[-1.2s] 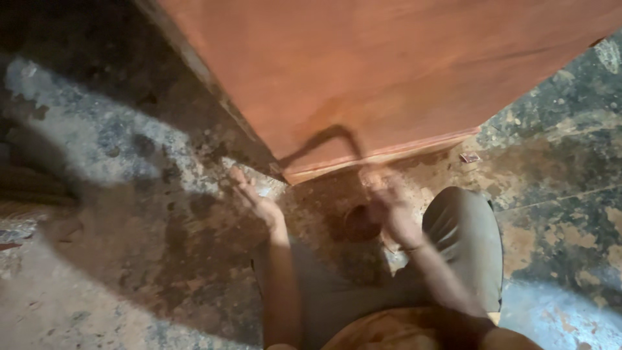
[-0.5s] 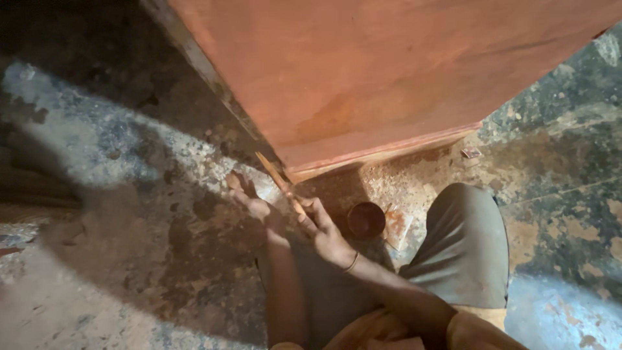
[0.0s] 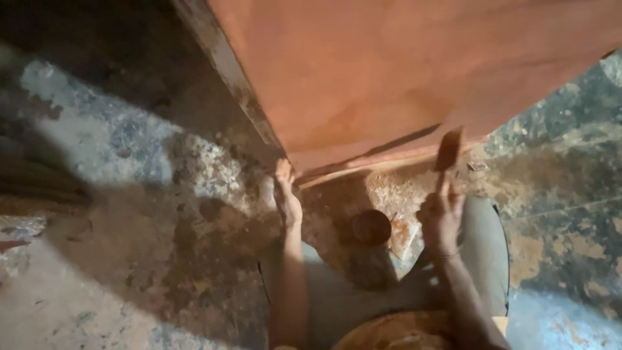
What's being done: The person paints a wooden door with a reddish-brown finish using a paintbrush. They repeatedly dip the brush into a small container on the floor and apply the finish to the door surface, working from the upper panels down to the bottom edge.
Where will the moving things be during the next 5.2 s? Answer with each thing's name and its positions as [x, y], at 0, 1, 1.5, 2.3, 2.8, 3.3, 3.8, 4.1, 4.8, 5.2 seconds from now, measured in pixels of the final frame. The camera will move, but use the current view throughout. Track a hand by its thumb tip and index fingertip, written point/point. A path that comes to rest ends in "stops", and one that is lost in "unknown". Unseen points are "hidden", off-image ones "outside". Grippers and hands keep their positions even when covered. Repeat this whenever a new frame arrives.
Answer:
wide wooden-handled paintbrush: [447, 160] [374, 183] [355, 117] [321, 140] [314, 173] [398, 93] [359, 187] [415, 112] [400, 149] [435, 132]
left hand: [275, 177]/[276, 161] [280, 177]/[275, 161] [276, 177]/[272, 160] [267, 182]/[265, 164] [265, 182]/[260, 165] [276, 180]/[269, 164] [288, 179]/[278, 162] [282, 179]/[272, 168] [283, 181]/[261, 167] [279, 181]/[257, 167]
right hand: [436, 189]/[437, 183] [389, 229]/[387, 198] [385, 213]/[377, 160] [353, 196]/[338, 161] [331, 228]/[322, 188] [430, 188]/[423, 149] [365, 216]/[366, 191] [441, 183]/[436, 154] [417, 200]/[414, 175] [437, 179]/[437, 159]

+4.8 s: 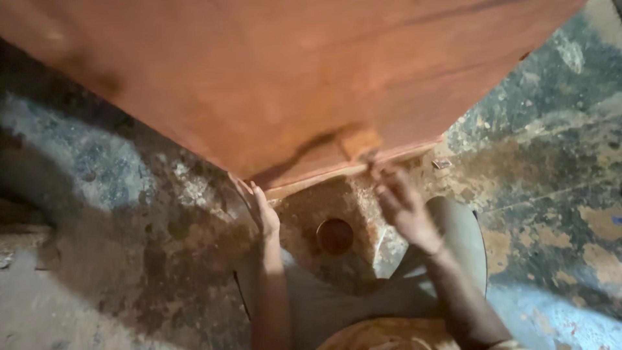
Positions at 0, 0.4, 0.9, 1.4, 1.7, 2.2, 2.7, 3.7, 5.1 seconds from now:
wide wooden-handled paintbrush: [363, 148] [394, 129] [492, 92] [406, 169] [495, 86] [456, 156] [564, 60] [420, 156] [457, 127]
left hand: [253, 189]/[231, 177] [249, 190]/[227, 178] [252, 187]/[229, 174] [243, 189]/[219, 179] [242, 184]/[217, 176] [246, 183]/[215, 176] [255, 183]/[223, 175] [250, 183]/[223, 176] [243, 186]/[227, 172]
right hand: [383, 197]/[378, 172] [400, 175]/[398, 155] [485, 179]/[504, 139] [416, 193]/[416, 177] [504, 169]/[518, 141] [463, 174]/[468, 164] [551, 125]/[562, 116] [429, 187]/[436, 171] [450, 166]/[449, 158]

